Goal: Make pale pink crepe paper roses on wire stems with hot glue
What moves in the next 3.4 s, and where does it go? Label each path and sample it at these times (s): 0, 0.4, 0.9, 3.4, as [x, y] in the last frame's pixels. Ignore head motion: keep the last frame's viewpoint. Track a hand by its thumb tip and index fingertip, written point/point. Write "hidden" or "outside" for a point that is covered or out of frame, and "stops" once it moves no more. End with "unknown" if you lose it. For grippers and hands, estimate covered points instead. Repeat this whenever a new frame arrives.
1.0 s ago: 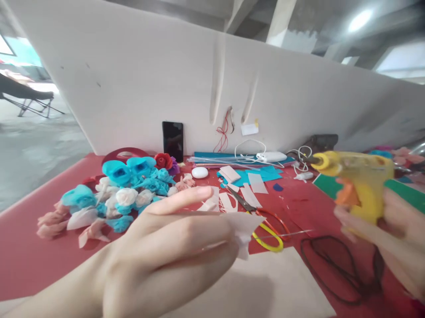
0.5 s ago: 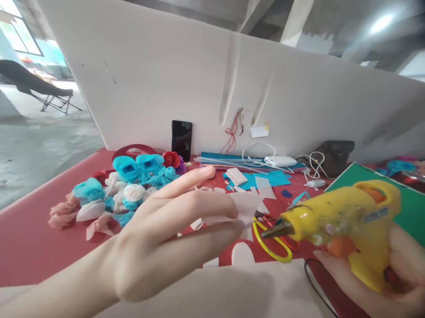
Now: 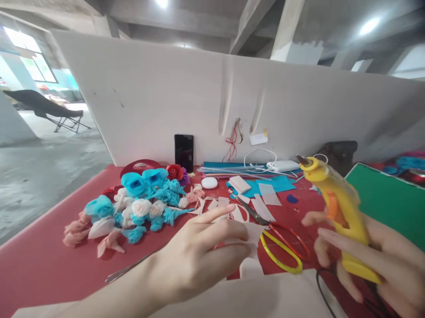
yellow hot glue gun: [340, 203] [297, 212] [280, 220] [340, 214]
pale pink crepe paper rose on wire stem: [252, 237] [262, 242] [268, 253] [237, 210]
left hand: [240, 243]/[249, 250] [252, 254]/[263, 252] [256, 274]/[266, 270] [213, 220]/[227, 227]
right hand: [316, 230]/[307, 226] [272, 241]/[271, 232] [258, 258]/[266, 238] [304, 233]/[327, 241]

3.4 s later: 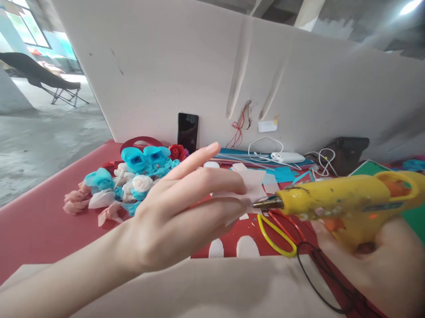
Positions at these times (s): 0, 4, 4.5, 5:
yellow hot glue gun: [359, 203] hidden [327, 201] [315, 201]
pale pink crepe paper rose on wire stem: [251, 187] [248, 195] [244, 206] [262, 220]
left hand: [224, 196]/[238, 204] [235, 203]/[246, 209] [237, 212]/[239, 224] [247, 226]/[255, 243]

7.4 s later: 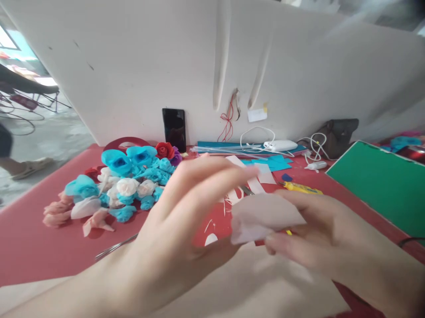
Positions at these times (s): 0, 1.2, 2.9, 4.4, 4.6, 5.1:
pale pink crepe paper rose on wire stem: [262, 217] [247, 195] [237, 191] [225, 179] [214, 169] [210, 166]
right hand: [257, 241]/[260, 239] [250, 211]/[238, 231] [266, 188]/[249, 193] [276, 191]/[275, 193] [267, 202]/[270, 213] [217, 230]/[220, 237]

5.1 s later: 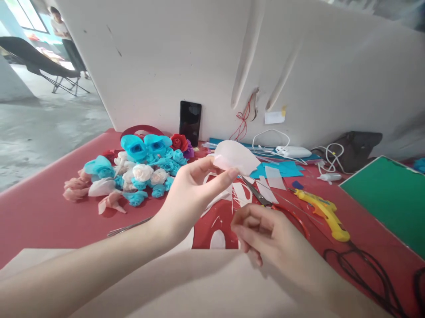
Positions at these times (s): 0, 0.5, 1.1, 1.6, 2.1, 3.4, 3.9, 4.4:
pale pink crepe paper rose on wire stem: [235, 159] [245, 170] [237, 164] [243, 170] [241, 171] [201, 127] [184, 119] [272, 206]
left hand: [235, 173]/[233, 181] [249, 181]/[245, 190] [240, 170]/[243, 181] [242, 180]/[243, 193] [247, 181]/[243, 189] [201, 139]/[196, 155] [186, 130]/[183, 135] [264, 217]/[266, 221]
right hand: [233, 224]/[235, 232] [241, 194]/[241, 209] [257, 190]/[263, 198] [255, 188]/[248, 201] [245, 189]/[247, 207] [247, 187]/[250, 197] [247, 186]/[251, 189] unknown

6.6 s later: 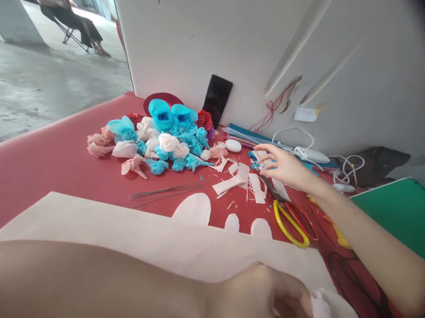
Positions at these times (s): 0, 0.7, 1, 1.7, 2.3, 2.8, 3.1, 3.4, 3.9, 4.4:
pale pink crepe paper rose on wire stem: hidden [317, 191] [299, 159] [325, 172] [330, 171] [324, 175] [322, 182] [310, 180] [314, 181] [312, 186]
right hand: [256, 158]/[255, 152] [310, 166]/[315, 141] [316, 185]/[303, 179] [345, 211]/[348, 199] [350, 210]/[342, 192] [310, 207]/[318, 191] [310, 209]/[304, 212] [313, 205]/[311, 232] [313, 207]/[309, 240] [307, 213]/[300, 218]

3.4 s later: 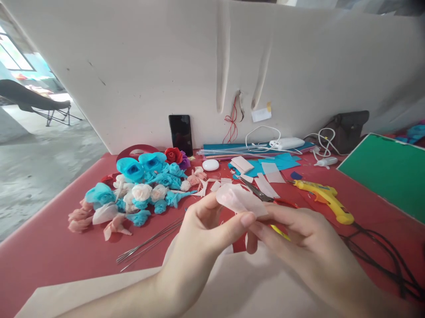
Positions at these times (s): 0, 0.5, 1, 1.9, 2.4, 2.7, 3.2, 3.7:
pale pink crepe paper rose on wire stem: [240, 200] [244, 199] [247, 203] [251, 203] [242, 198] [246, 199] [250, 198] [246, 199]
left hand: [251, 214]/[258, 218] [248, 212]/[253, 224] [245, 214]/[252, 229] [257, 217]/[267, 242] [251, 212]/[260, 230] [251, 212]/[262, 227] [257, 216]/[261, 234] [258, 219]/[262, 228]
right hand: [247, 223]/[252, 249] [247, 224]/[254, 257] [246, 231]/[242, 237] [253, 227]/[255, 253] [255, 224]/[254, 258] [256, 224]/[250, 255] [255, 222]/[259, 263] [252, 235]/[254, 261]

